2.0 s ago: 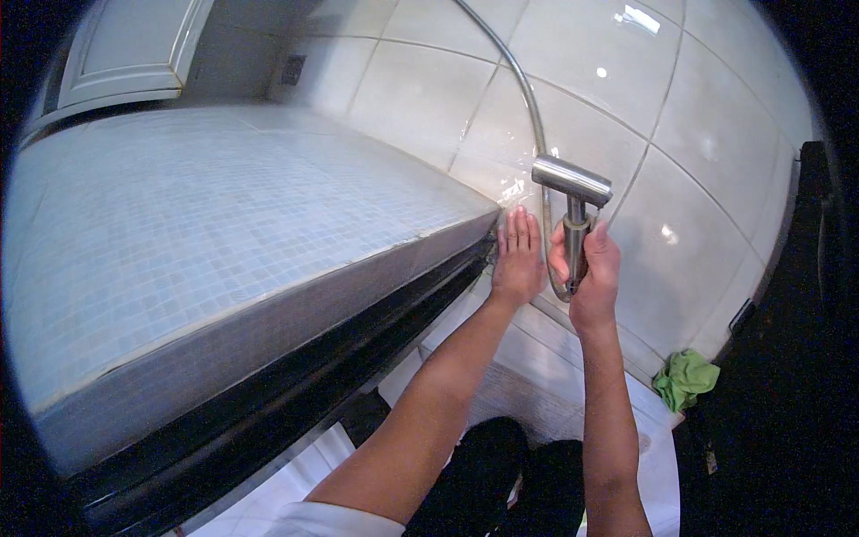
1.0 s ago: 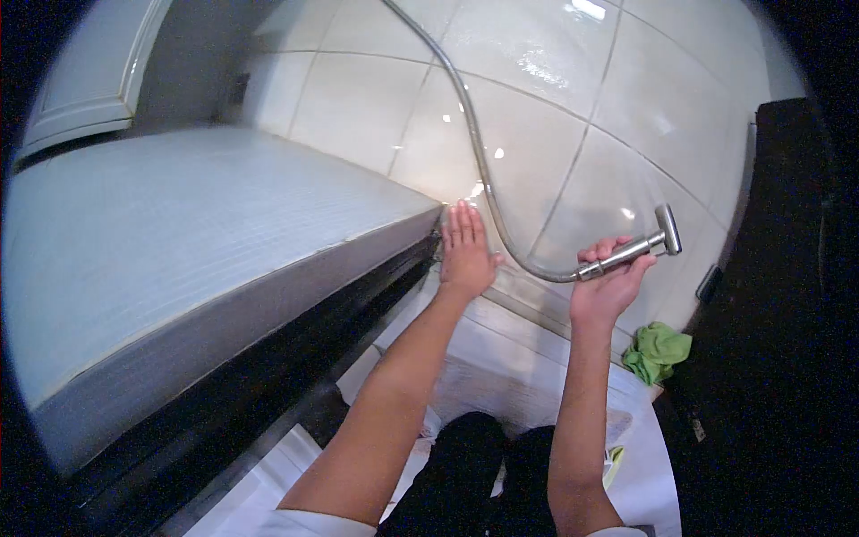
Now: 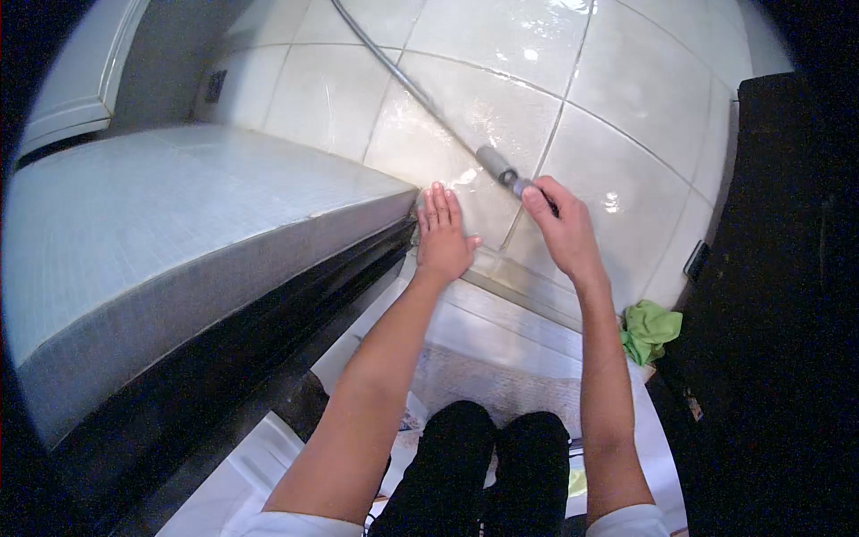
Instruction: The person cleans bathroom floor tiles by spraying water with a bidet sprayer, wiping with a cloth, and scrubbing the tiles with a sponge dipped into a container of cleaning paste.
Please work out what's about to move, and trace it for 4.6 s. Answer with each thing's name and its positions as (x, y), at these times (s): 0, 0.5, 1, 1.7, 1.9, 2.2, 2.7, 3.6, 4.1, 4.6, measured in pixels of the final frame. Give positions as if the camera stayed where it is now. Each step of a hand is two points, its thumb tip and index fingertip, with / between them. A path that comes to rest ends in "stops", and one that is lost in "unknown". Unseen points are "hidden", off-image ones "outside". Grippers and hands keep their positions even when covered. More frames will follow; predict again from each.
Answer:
chrome bidet sprayer with hose: (518, 184) (518, 264) (535, 236) (550, 251) (538, 271) (567, 266) (560, 297) (478, 248) (454, 232) (479, 222)
green cleaning cloth: (650, 330) (650, 330) (650, 330) (592, 283) (563, 227) (600, 198) (555, 156) (653, 292) (661, 266) (527, 273)
left hand: (476, 236)/(445, 190) (467, 229)/(445, 192) (513, 216)/(518, 219) (520, 250)/(532, 257) (538, 245)/(548, 251) (532, 265)/(539, 265) (532, 301)/(542, 297) (452, 247)/(444, 238) (432, 247)/(425, 225) (457, 238)/(440, 225)
right hand: (523, 191)/(528, 200) (519, 279)/(536, 256) (546, 237)/(555, 217) (605, 279)/(623, 265) (582, 205)/(595, 208) (597, 188)/(589, 194) (545, 145)/(550, 150) (636, 279)/(663, 273) (654, 291)/(663, 263) (515, 269)/(518, 263)

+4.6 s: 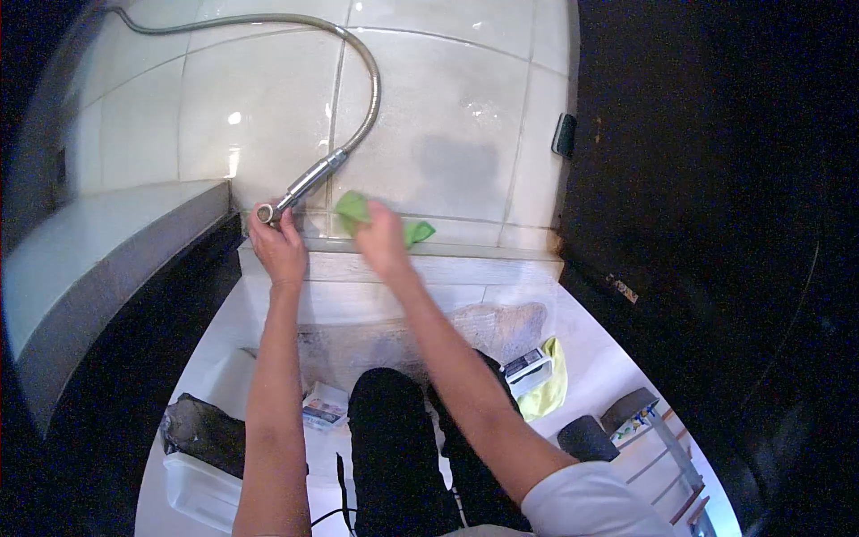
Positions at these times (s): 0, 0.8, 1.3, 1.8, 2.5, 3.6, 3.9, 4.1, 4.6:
chrome bidet sprayer with hose: (303, 185) (308, 194) (309, 198) (309, 199) (311, 200) (318, 205) (322, 204) (317, 191) hidden
green cleaning cloth: (376, 219) (538, 193) (550, 167) (413, 55) (495, 43) outside (487, 31) stops
left hand: (285, 211)/(265, 205) (288, 210)/(269, 203) (285, 210)/(268, 201) (287, 209)/(269, 201) (286, 214)/(270, 202) (291, 217)/(273, 208) (297, 219)/(277, 212) (281, 192)/(270, 195) outside
right hand: (358, 219)/(363, 212) (506, 184)/(541, 179) (528, 165)/(553, 158) (382, 68)/(402, 42) (476, 60)/(487, 39) outside (467, 61)/(485, 33) (464, 64)/(481, 32) (465, 53)/(481, 25)

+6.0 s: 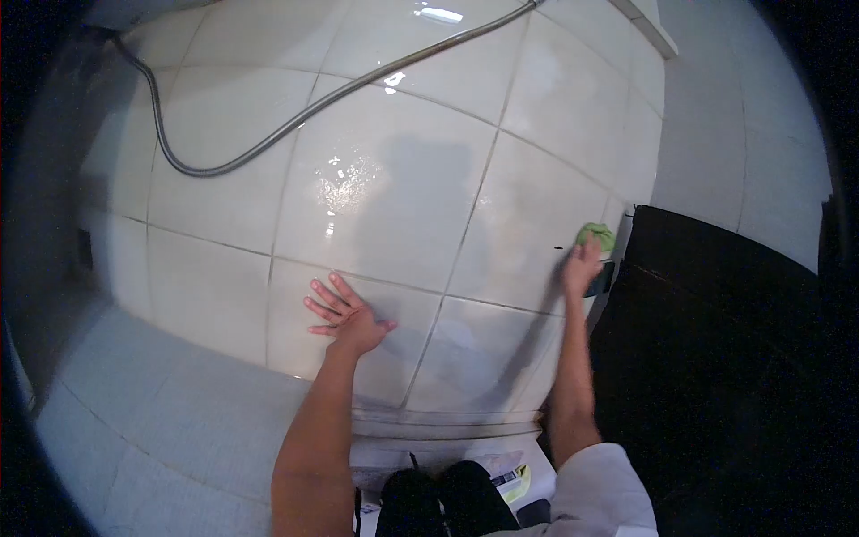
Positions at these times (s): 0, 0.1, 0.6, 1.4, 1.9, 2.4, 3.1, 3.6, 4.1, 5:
green cleaning cloth: (595, 242) (552, 210) (288, 158) (285, 142) (225, 192) (249, 193) (197, 279) (245, 344) (180, 287) (154, 268)
left hand: (395, 325)/(328, 276) (396, 323)/(329, 278) (390, 329)/(341, 276) (393, 320)/(346, 281) (393, 323)/(334, 277) (265, 228)/(254, 196) (203, 331)/(195, 290) (226, 361)/(232, 357) (174, 315)/(166, 293) (132, 285)/(128, 273)
right hand: (579, 249)/(588, 234) (525, 220)/(540, 201) (336, 147)/(311, 127) (255, 162)/(252, 125) (411, 223)/(422, 183) unknown

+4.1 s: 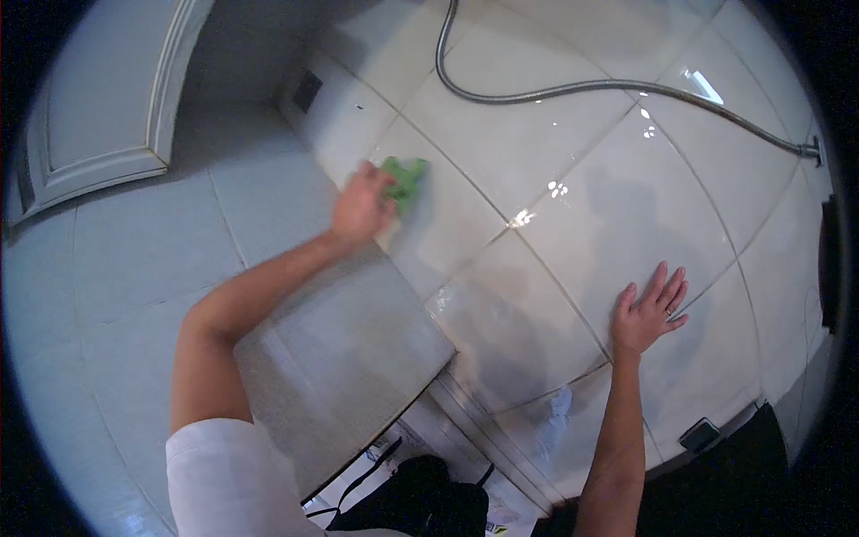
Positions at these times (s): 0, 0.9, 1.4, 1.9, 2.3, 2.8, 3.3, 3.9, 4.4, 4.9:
green cleaning cloth: (401, 184) (380, 150) (540, 342) (419, 259) (364, 309) (386, 258) (485, 365) (499, 279) (542, 367) (395, 183)
left hand: (385, 204)/(391, 181) (355, 150)/(356, 139) (529, 365)/(538, 336) (427, 281)/(417, 264) (360, 335)/(357, 316) (382, 267)/(373, 259) (471, 389)/(476, 381) (494, 259)/(492, 254) (524, 372)/(550, 377) (500, 197)/(464, 155)

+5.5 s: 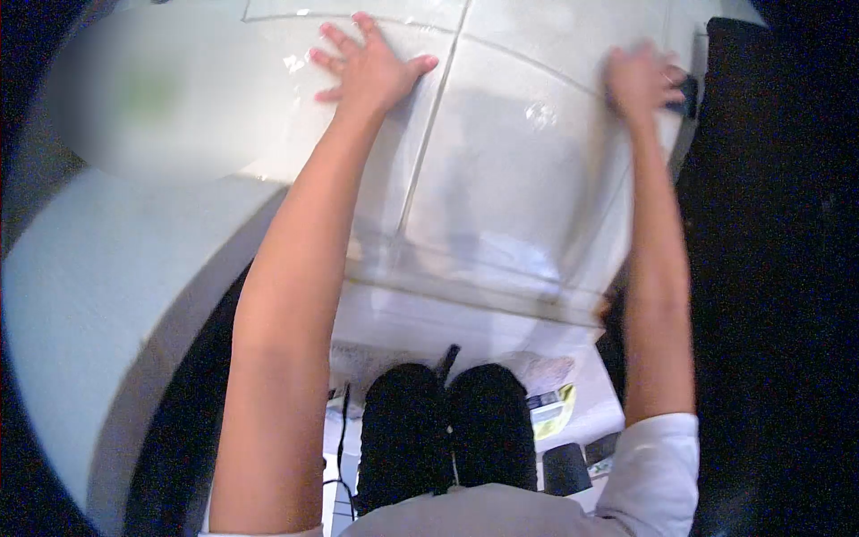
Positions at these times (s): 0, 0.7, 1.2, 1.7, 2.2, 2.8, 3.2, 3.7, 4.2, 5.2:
dark green scouring sponge: (682, 94) (550, 248) (395, 271) (471, 295) (362, 266) (328, 254) (466, 288) (483, 285) (490, 281) (504, 272)
left hand: (437, 64)/(356, 13) (317, 240)/(306, 212) (310, 241)/(297, 212) (313, 247)/(296, 215) (308, 252)/(286, 212) (313, 249)/(290, 212) (317, 249)/(297, 213) (317, 246)/(298, 213) (327, 245)/(307, 214) (339, 238)/(312, 209)
right hand: (619, 51)/(649, 38) (554, 277)/(543, 243) (410, 286)/(398, 267) (471, 317)/(471, 297) (367, 279)/(356, 271) (338, 269)/(329, 258) (479, 301)/(461, 292) (484, 297)/(478, 290) (526, 289)/(529, 287) (518, 294)/(504, 278)

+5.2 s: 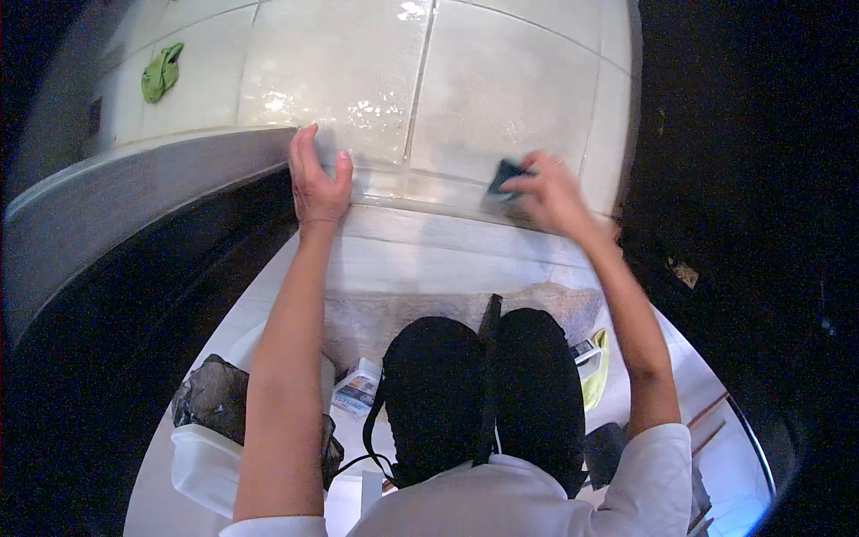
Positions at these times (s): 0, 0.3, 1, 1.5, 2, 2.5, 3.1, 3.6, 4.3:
dark green scouring sponge: (506, 180) (339, 113) (304, 37) (414, 173) (438, 110) (490, 192) (643, 297) (624, 266) (553, 292)
white cleaning paste tub with blue label: (357, 388) (357, 388) (357, 388) (357, 388) (357, 388) (357, 388) (334, 393) (332, 349) (333, 335)
left hand: (340, 154)/(313, 126) (337, 162)/(312, 136) (342, 210)/(329, 183) (336, 222)/(328, 187) (330, 229)/(324, 195) (316, 234)/(313, 210) (317, 434)/(319, 424) (323, 392)/(330, 386) (319, 359)/(310, 344)
right hand: (526, 198)/(508, 184) (358, 126)/(342, 116) (293, 55)/(306, 46) (437, 180)/(416, 157) (447, 133)/(430, 114) (494, 208)/(489, 187) (630, 316)/(628, 253) (602, 282)/(622, 227) (546, 288)/(553, 277)

